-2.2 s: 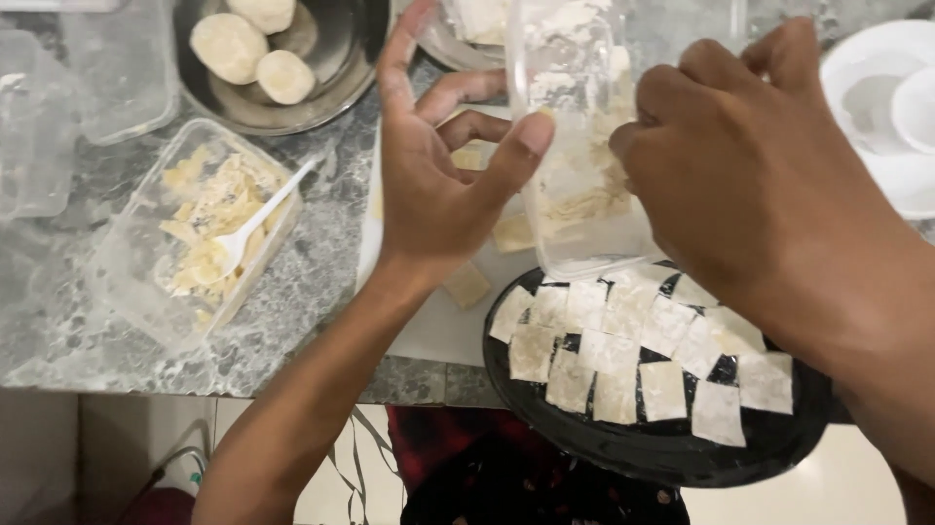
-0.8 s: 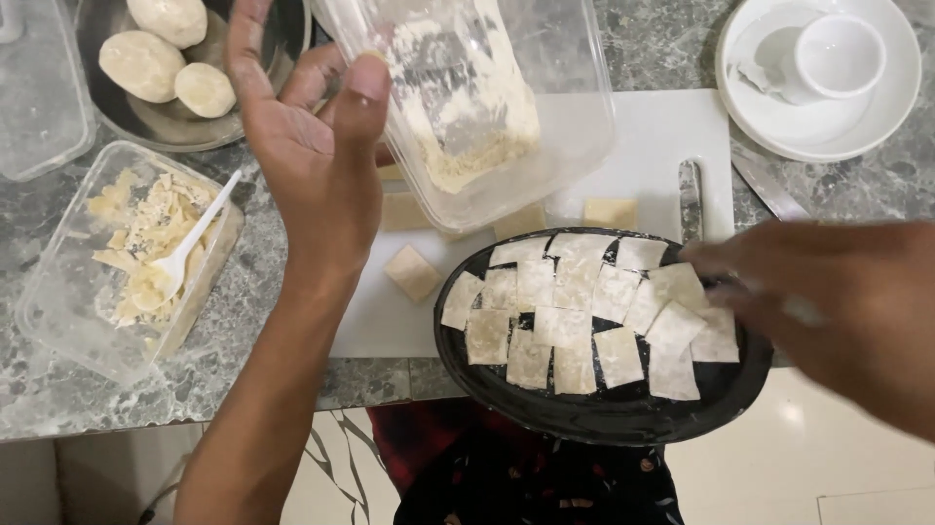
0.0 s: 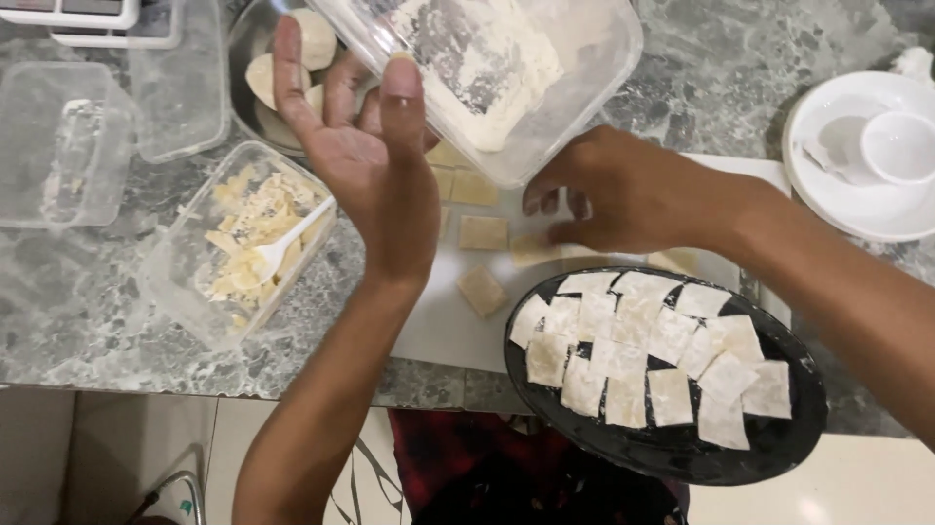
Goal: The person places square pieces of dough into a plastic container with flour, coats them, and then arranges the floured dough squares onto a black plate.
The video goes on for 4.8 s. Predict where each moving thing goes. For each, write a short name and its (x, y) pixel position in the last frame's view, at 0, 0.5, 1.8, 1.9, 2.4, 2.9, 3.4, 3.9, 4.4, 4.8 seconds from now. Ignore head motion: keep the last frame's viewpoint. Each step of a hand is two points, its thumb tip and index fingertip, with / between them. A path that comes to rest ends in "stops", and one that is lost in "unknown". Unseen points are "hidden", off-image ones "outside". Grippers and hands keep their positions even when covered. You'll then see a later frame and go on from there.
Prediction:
clear plastic container with flour: (489, 70) (518, 68) (640, 137) (634, 137) (630, 128) (641, 141) (639, 142) (645, 151) (632, 134) (641, 148)
square piece of dough: (535, 249) (564, 225) (582, 139) (583, 147) (601, 105) (591, 158) (580, 158) (576, 167) (582, 158) hidden
left hand: (409, 78)/(288, 33) (436, 80)/(316, 25) (553, 141)/(462, 46) (552, 141)/(461, 54) (550, 139)/(454, 50) (561, 146)/(469, 57) (553, 147)/(463, 53) (564, 152)/(471, 58) (551, 137)/(463, 62) (566, 149)/(469, 57)
right hand: (542, 242)/(529, 219) (567, 239)/(551, 224) (589, 145)/(593, 123) (585, 144)/(581, 122) (616, 91)/(612, 85) (609, 146)/(607, 138) (594, 174)/(565, 166) (590, 178)/(592, 176) (601, 164)/(579, 147) (580, 146)/(580, 165)

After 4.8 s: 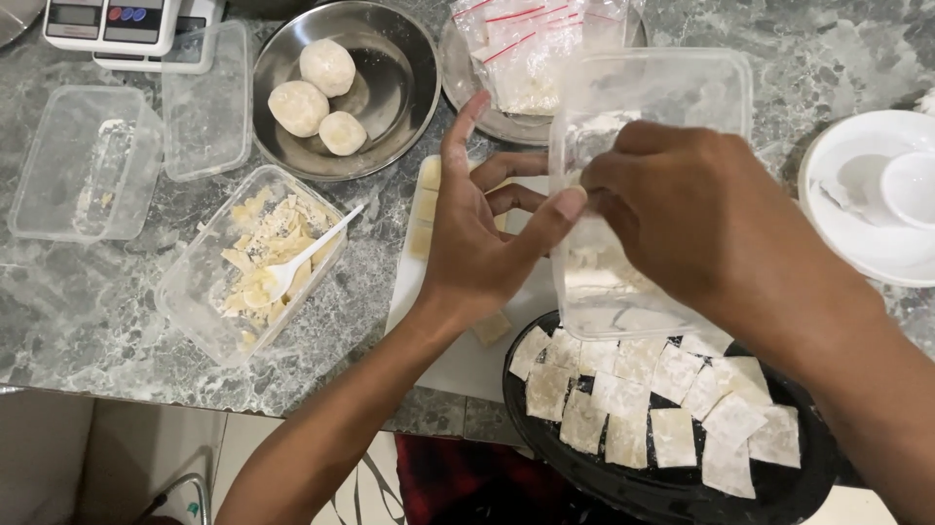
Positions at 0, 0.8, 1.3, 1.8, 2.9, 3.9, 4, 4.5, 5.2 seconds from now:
square piece of dough: hidden hidden (604, 183) (610, 186) (641, 174) (643, 185) (652, 184) (638, 173) (631, 184)
right hand: (589, 186)/(589, 203) (596, 242)/(588, 190) (653, 191)/(612, 183) (621, 179)/(614, 156) (617, 195)/(624, 176) (617, 205)/(581, 166) (618, 207)/(601, 164) (636, 184)/(590, 137) (640, 182)/(603, 142)

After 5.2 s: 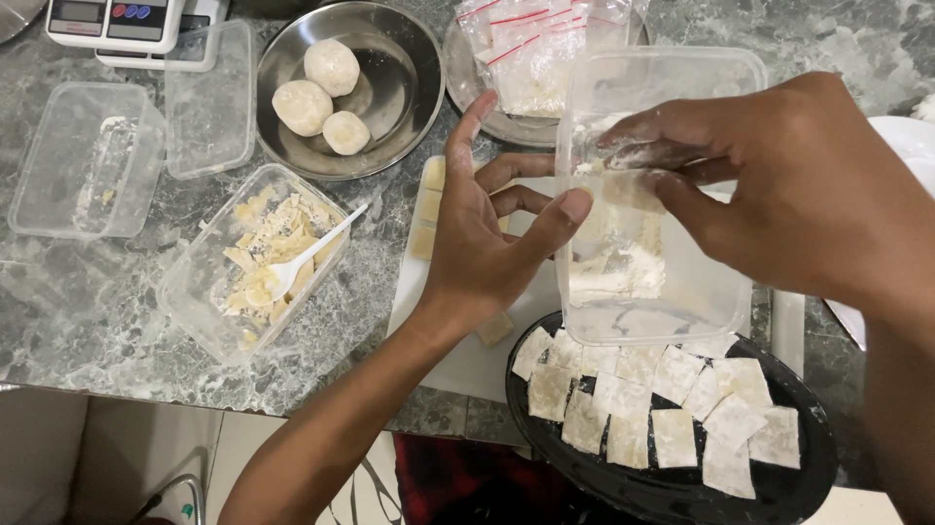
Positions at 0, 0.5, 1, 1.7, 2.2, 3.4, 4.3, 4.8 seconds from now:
clear plastic container with flour: (659, 197) (658, 194) (610, 174) (602, 177) (601, 175) (536, 107) (487, 66) (536, 77)
square piece of dough: (636, 187) (631, 193) (659, 131) (541, 395) (533, 407) stops
left hand: (575, 196)/(490, 95) (573, 195)/(489, 96) (530, 170)/(439, 84) (514, 170)/(430, 87) (494, 171)/(415, 87) (426, 114)/(330, 61) (399, 110)/(313, 58) (451, 127)/(362, 59)
right hand: (644, 184)/(608, 145) (652, 181)/(624, 179) (666, 143)/(671, 135) (543, 416)/(532, 393) (578, 407)/(547, 362) (600, 212)/(597, 197) (511, 179)/(521, 153) (695, 107)/(679, 104)

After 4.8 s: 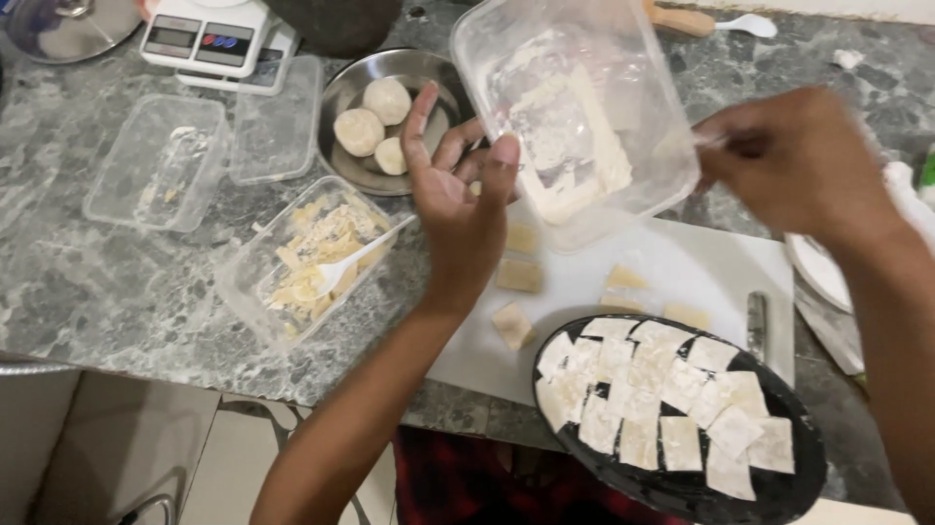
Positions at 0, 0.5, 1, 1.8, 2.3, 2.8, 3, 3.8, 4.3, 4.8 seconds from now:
clear plastic container with flour: (577, 114) (611, 148) (648, 185) (656, 187) (655, 187) (658, 187) (656, 187) (670, 206) stops
square piece of dough: hidden (715, 134) (640, 209) (608, 237) (624, 184) (644, 221) (631, 235) (633, 221) (640, 211) (648, 200)
left hand: (510, 145)/(432, 90) (555, 173)/(486, 110) (590, 198)/(515, 123) (594, 199)/(520, 123) (593, 197)/(513, 124) (596, 198)/(520, 122) (595, 198)/(519, 124) (604, 209)/(533, 135) stops
right hand: (697, 151)/(684, 148) (698, 141)/(689, 143) (619, 228)/(610, 219) (613, 263)/(607, 254) (626, 180)/(629, 195) (634, 225)/(626, 203) (625, 262)/(621, 243) (623, 260)/(626, 234) (630, 243)/(623, 235) (666, 217)/(659, 213)

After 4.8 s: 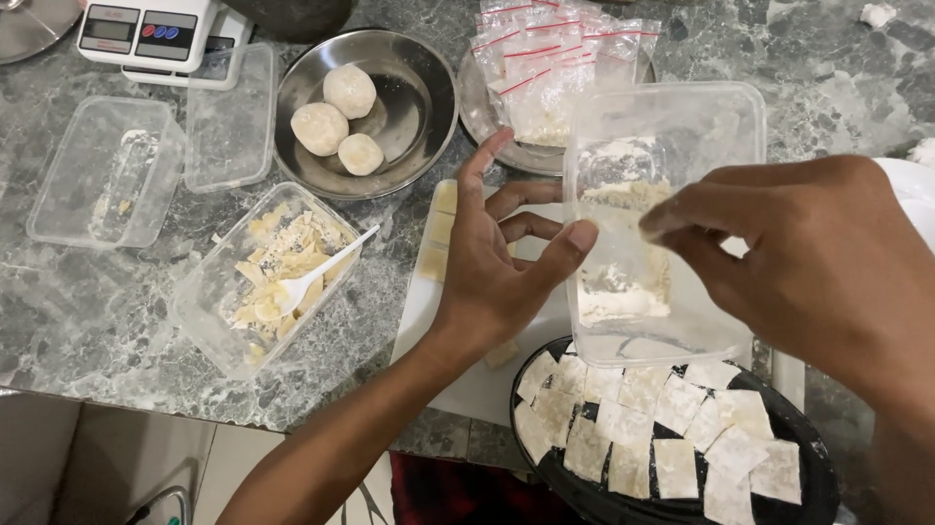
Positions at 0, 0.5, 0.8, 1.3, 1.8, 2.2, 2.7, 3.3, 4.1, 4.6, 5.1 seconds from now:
clear plastic container with flour: (663, 222) (664, 224) (671, 232) (674, 230) (675, 232) (663, 219) (576, 159) (589, 167) (512, 128) (525, 135) (544, 132)
square piece of dough: (625, 230) (643, 293) (636, 283) (622, 266) (619, 245) (640, 221) (673, 182) (639, 393) (577, 398) stops
square piece of dough: hidden hidden hidden hidden hidden hidden hidden hidden (487, 243) (491, 246) (518, 251)
left hand: (585, 226)/(504, 133) (588, 228)/(505, 130) (597, 237)/(511, 132) (592, 234)/(513, 133) (590, 231)/(513, 134) (581, 223)/(501, 130) (516, 174)/(440, 107) (517, 171)/(444, 106) (408, 128)/(326, 82) (435, 143)/(342, 81) (466, 150)/(373, 84)
right hand: (657, 230)/(649, 224) (672, 287)/(628, 272) (687, 302)/(633, 290) (628, 265)/(605, 240) (626, 271)/(605, 219) (603, 280)/(603, 254) (700, 186)/(698, 172) (645, 387)/(638, 370) (569, 285)/(551, 274) (494, 258)/(514, 236) (670, 203)/(655, 166)

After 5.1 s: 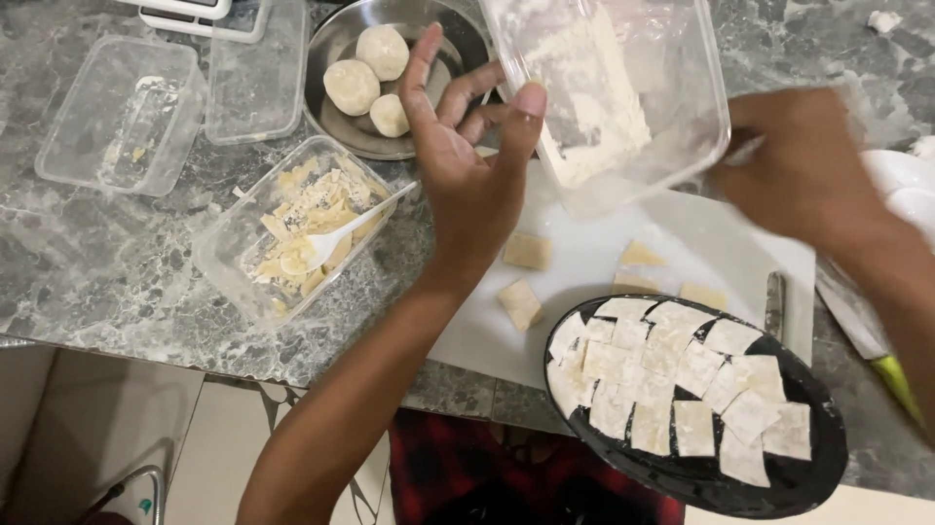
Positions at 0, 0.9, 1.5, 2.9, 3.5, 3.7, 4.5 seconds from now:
clear plastic container with flour: (606, 88) (677, 139) (687, 161) (695, 190) stops
square piece of dough: (555, 215) (617, 224) (605, 225) (634, 207) (650, 194) (646, 186) (663, 163)
left hand: (534, 97)/(433, 32) (606, 141)/(521, 55) (610, 153)/(527, 73) (622, 167)/(542, 94) stops
right hand: (696, 180)/(684, 143) (626, 232)/(620, 225) (609, 214)/(597, 216) (627, 245)/(624, 219) (644, 235)/(646, 200) (659, 216)/(658, 195) (679, 186)/(661, 169)

